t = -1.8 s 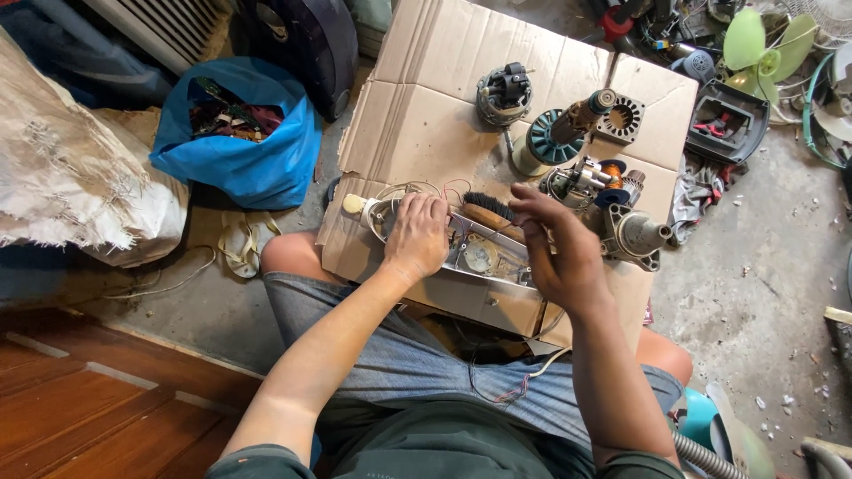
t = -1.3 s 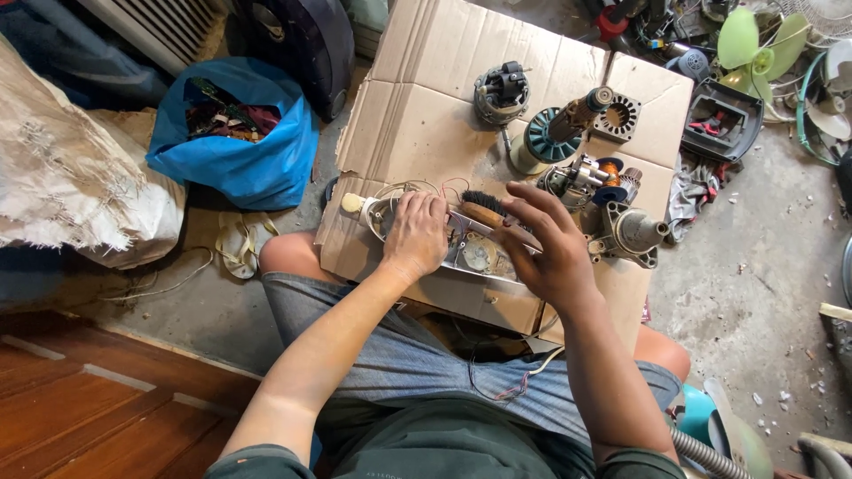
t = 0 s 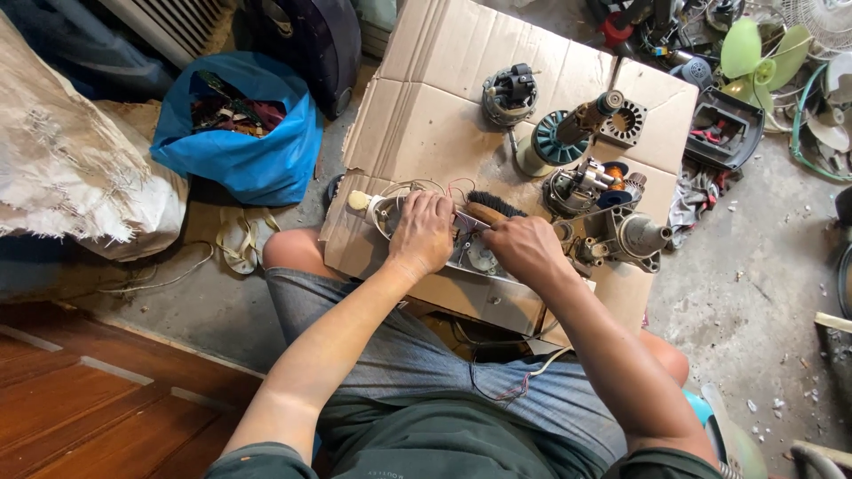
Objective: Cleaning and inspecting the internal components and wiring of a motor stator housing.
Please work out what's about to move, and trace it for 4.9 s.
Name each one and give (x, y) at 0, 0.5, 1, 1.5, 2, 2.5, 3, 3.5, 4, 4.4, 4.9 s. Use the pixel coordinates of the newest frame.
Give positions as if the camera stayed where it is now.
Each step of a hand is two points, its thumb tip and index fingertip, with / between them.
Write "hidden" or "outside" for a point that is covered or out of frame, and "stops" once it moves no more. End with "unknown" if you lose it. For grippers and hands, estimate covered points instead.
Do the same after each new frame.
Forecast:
thin screwdriver: (570, 267) (562, 261) (552, 254) (540, 245) (519, 248) (520, 243) (525, 249) (531, 254) (536, 260) (526, 280) (545, 251)
left hand: (453, 216)/(447, 212) (452, 217)/(445, 212) (450, 218)/(444, 212) (450, 219)/(444, 210) (455, 216)/(448, 209) (455, 215)/(447, 209) (456, 220)/(449, 213) (453, 221)/(446, 213) (465, 221)/(463, 214) (481, 210)/(479, 204) (484, 235)/(483, 228)
right hand: (499, 237)/(497, 245) (486, 228)/(488, 229) (489, 166)/(488, 171) (626, 208)/(597, 229) (574, 217)/(556, 246) (559, 203)/(551, 210) (573, 230)/(534, 251) (570, 281)/(512, 287) (549, 239)/(536, 227) (532, 272)/(529, 259) (588, 243)/(581, 237)

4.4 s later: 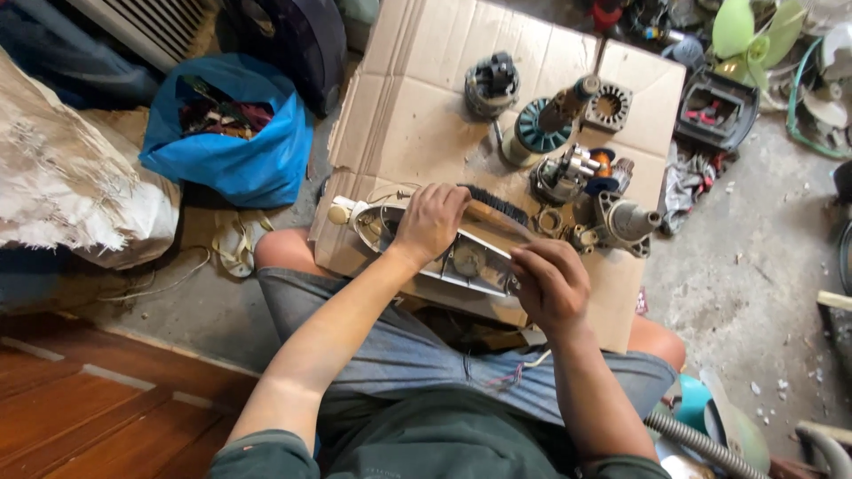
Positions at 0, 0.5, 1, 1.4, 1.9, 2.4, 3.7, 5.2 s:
thin screwdriver: (509, 269) (527, 239) (526, 245) (524, 244) (526, 244) (511, 251) (508, 246) (529, 249)
left hand: (468, 202)/(466, 196) (472, 227)/(472, 219) stops
right hand: (514, 260)/(511, 247) (569, 229)/(562, 223) (561, 230)/(550, 227) (555, 233)/(547, 228) (561, 232)/(550, 227) (557, 244)/(541, 252) (518, 245)/(509, 232) (561, 258)/(550, 246)

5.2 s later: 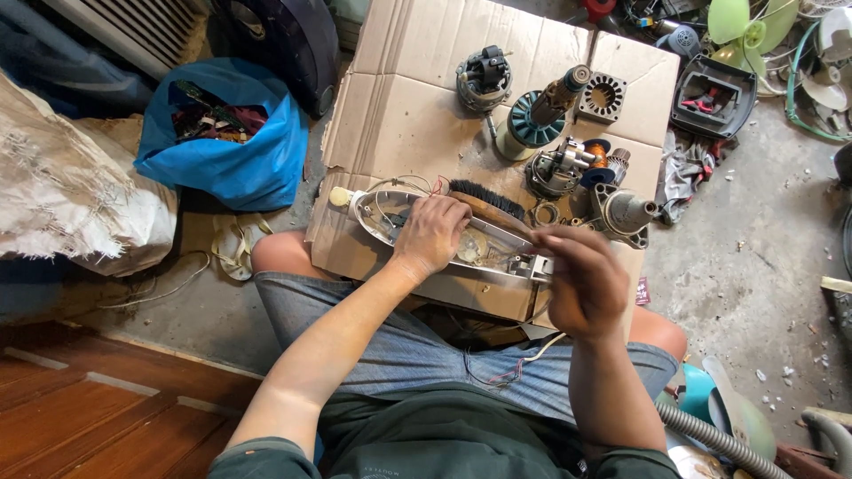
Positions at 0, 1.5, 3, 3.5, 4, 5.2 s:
thin screwdriver: (524, 246) (572, 251) hidden (493, 221) (478, 232) hidden
right hand: (557, 255)/(546, 243) (486, 259)/(490, 257) (470, 162)/(473, 159) (536, 179)/(533, 174) (521, 198)/(512, 227) (464, 222)/(441, 228)

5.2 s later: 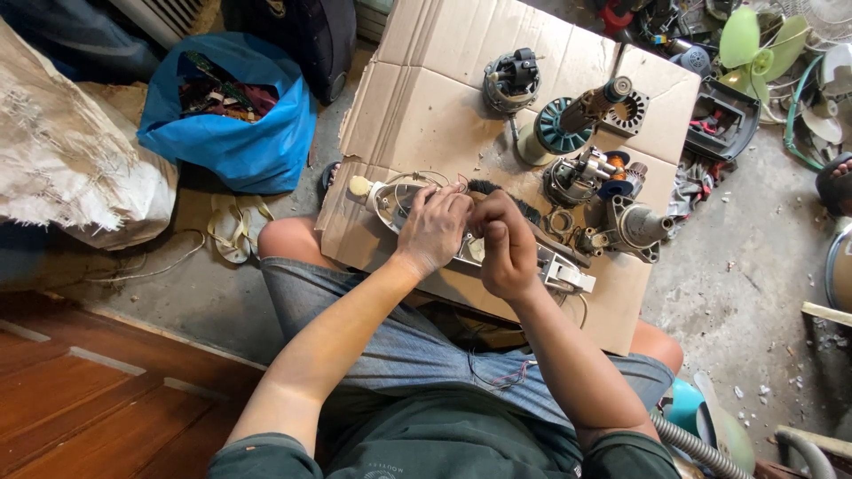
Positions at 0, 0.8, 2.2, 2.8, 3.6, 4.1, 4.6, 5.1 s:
thin screwdriver: hidden (487, 227) (486, 225) (505, 232) (500, 224) (508, 226) (510, 236) (511, 242)
right hand: (498, 225)/(469, 228) (484, 236)/(486, 219) (488, 232)/(499, 221) (514, 224)/(514, 210) (510, 221)/(499, 207) (544, 209)/(518, 201) (581, 200)/(530, 236) (498, 252)/(511, 230)

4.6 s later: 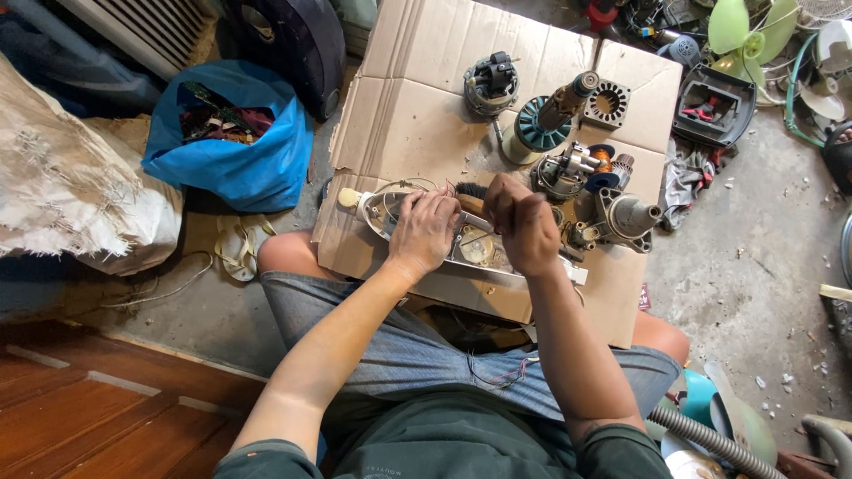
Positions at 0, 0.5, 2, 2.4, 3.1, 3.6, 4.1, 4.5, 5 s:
thin screwdriver: (486, 233) (486, 238) (487, 234) (507, 235) (536, 254) (536, 255) (541, 260) (541, 267) (550, 216)
right hand: (548, 193)/(506, 232) (474, 249)/(487, 228) (498, 226)/(508, 192) (527, 227)/(517, 204) (460, 252)/(470, 248) (460, 251)/(468, 247) (466, 246)/(474, 244) (463, 248)/(474, 246) (473, 174)/(475, 174)

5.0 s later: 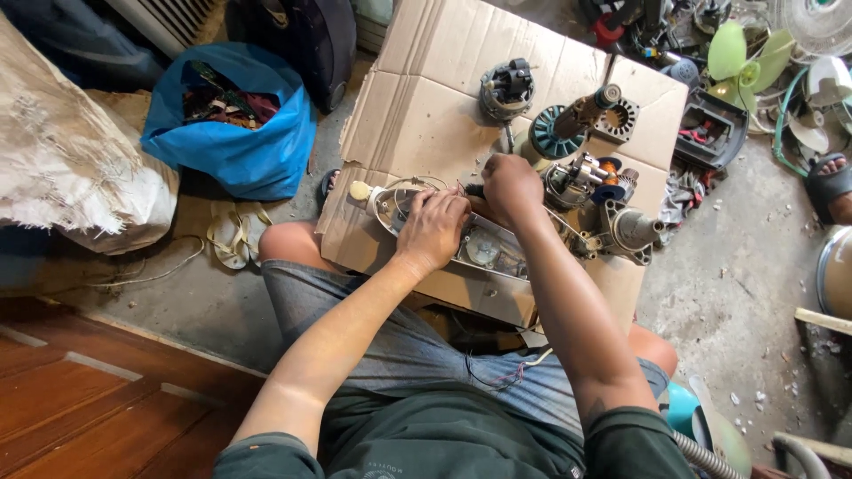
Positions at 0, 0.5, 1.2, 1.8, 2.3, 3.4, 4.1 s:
thin screwdriver: (562, 222) (570, 250) (584, 297) hidden hidden hidden (576, 257)
clear round plastic gear cover: (485, 249) (485, 249) (496, 249) (549, 261) (549, 264) (547, 259) hidden
left hand: (468, 215)/(464, 208) (470, 214)/(465, 207) (476, 220)/(471, 213) (481, 236)/(485, 225) (471, 222)/(473, 217) (481, 225)/(474, 221) (476, 233)/(472, 232)
right hand: (488, 175)/(489, 175) (495, 184)/(506, 184) (487, 267)/(510, 241) (532, 277)/(558, 241) (533, 281)/(556, 246) (535, 274)/(554, 242) (496, 241)/(489, 234)

